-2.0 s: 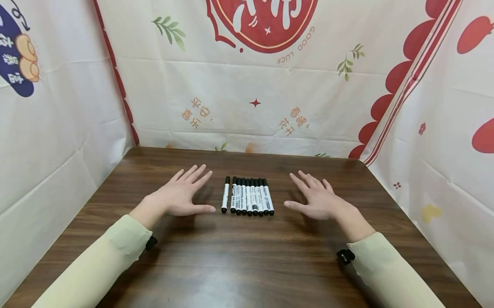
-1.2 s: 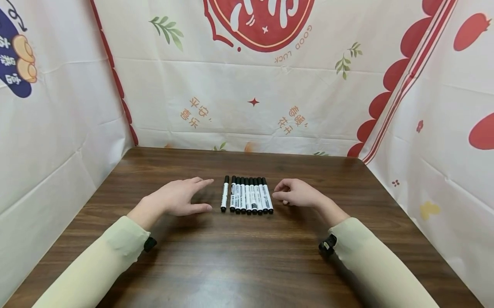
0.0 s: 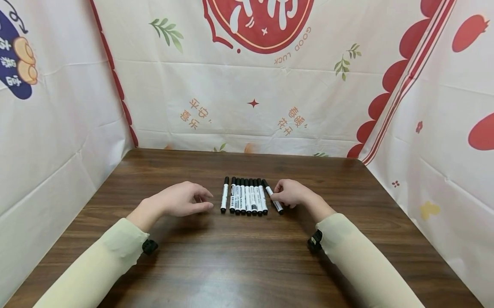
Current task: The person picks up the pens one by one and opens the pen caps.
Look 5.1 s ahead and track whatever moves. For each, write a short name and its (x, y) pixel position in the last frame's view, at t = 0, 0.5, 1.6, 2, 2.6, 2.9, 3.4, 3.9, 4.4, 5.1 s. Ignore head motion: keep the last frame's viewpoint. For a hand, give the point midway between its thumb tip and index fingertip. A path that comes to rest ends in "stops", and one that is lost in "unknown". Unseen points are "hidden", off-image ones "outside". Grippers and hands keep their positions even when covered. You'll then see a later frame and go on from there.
white marker pen: (274, 198) (283, 193) (272, 182) (264, 185) (256, 187) (254, 188) (253, 189) (252, 186) (251, 185) (251, 182)
black pen cap: (266, 183) (272, 184) (256, 179) (244, 185) (235, 188) (233, 189) (233, 188) (235, 186) (234, 185) (235, 182)
left hand: (220, 204) (219, 201) (222, 190) (228, 186) (242, 190) (244, 192) (245, 190) (246, 189) (246, 188) (246, 185)
right hand: (281, 196) (292, 195) (281, 184) (271, 185) (263, 187) (261, 189) (259, 187) (260, 186) (261, 184) (261, 182)

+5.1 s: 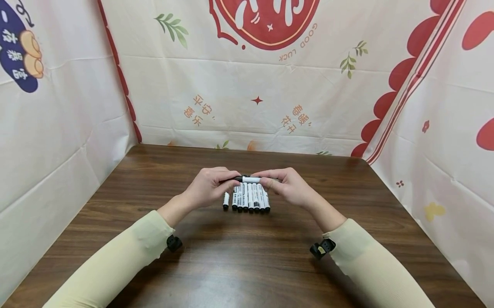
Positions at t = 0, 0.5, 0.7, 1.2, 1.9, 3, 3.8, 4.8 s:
white marker pen: (255, 180) (256, 180) (255, 179) (268, 179) (271, 180) (276, 181) (280, 182) (304, 182)
black pen cap: (238, 179) (239, 178) (235, 177) (221, 174) (222, 175) (215, 172) (199, 172) (174, 172)
left hand: (249, 182) (249, 182) (243, 178) (235, 176) (235, 178) (224, 175) (208, 174) (181, 174)
right hand: (264, 180) (265, 180) (267, 178) (275, 179) (277, 182) (284, 183) (290, 184) (315, 185)

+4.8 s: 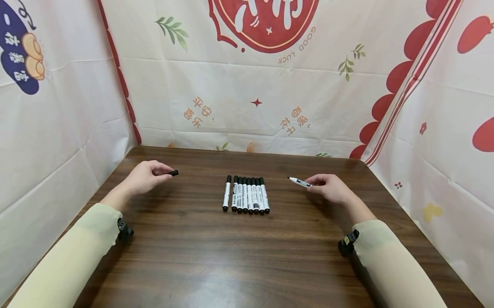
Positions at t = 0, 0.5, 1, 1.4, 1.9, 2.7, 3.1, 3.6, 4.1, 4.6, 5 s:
white marker pen: (303, 183) (308, 188) (312, 181) (311, 175) (310, 170) (312, 169) (312, 168) (313, 168) (313, 168) (313, 169) (316, 171)
black pen cap: (174, 173) (171, 179) (169, 172) (172, 168) (174, 164) stops
left hand: (180, 175) (176, 180) (175, 172) (177, 169) (178, 165) (177, 164) (177, 164) (177, 163) (177, 163) (174, 163) (169, 160)
right hand: (314, 187) (319, 191) (322, 182) (322, 177) (322, 173) (323, 173) (324, 173) (323, 173) (324, 173) (325, 174) (329, 170)

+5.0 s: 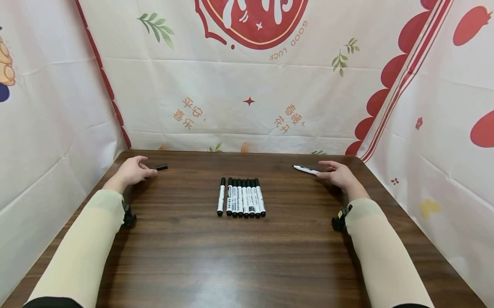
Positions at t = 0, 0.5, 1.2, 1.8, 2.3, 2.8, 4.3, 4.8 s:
white marker pen: (260, 198) (260, 198) (260, 198) (260, 198) (260, 198) (260, 198) (281, 197) (283, 196)
black pen cap: (257, 182) (257, 182) (257, 182) (257, 182) (257, 182) (256, 182) (267, 185) (269, 189)
left hand: (160, 164) (163, 163) (199, 172) (212, 180) (218, 185) (221, 187) stops
right hand: (326, 169) (319, 164) (290, 177) (279, 183) (269, 188) (268, 190) (285, 193) (291, 197)

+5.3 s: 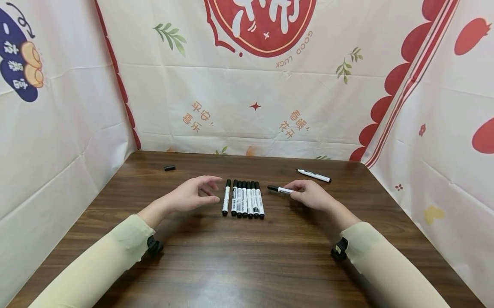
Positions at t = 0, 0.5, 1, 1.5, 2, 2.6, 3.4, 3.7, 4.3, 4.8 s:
white marker pen: (289, 192) (281, 188) (269, 192) (261, 196) (257, 198) (257, 194) (259, 188) stops
black pen cap: (273, 187) (264, 183) (250, 189) (242, 195) (238, 197) (237, 192) (235, 188) (236, 188) (236, 185) (236, 184)
left hand: (229, 190) (228, 193) (235, 195) (242, 196) (250, 198) (250, 193) (249, 189) stops
right hand: (296, 192) (287, 188) (274, 192) (267, 197) (263, 198) (262, 195) (264, 189) (264, 189) stops

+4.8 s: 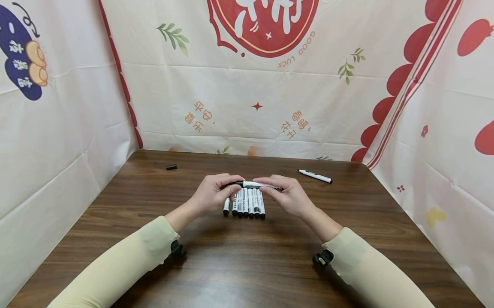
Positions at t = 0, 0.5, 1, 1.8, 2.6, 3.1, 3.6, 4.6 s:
white marker pen: (259, 185) (258, 185) (258, 185) (254, 183) (256, 181) (273, 175) (274, 182) (277, 188)
black pen cap: (238, 183) (239, 184) (238, 182) (235, 181) (236, 180) (219, 170) (221, 175) (218, 177)
left hand: (251, 186) (251, 186) (250, 184) (247, 183) (243, 179) (232, 171) (234, 177) (230, 178)
right hand: (265, 185) (265, 185) (266, 185) (263, 182) (270, 181) (282, 174) (282, 181) (285, 187)

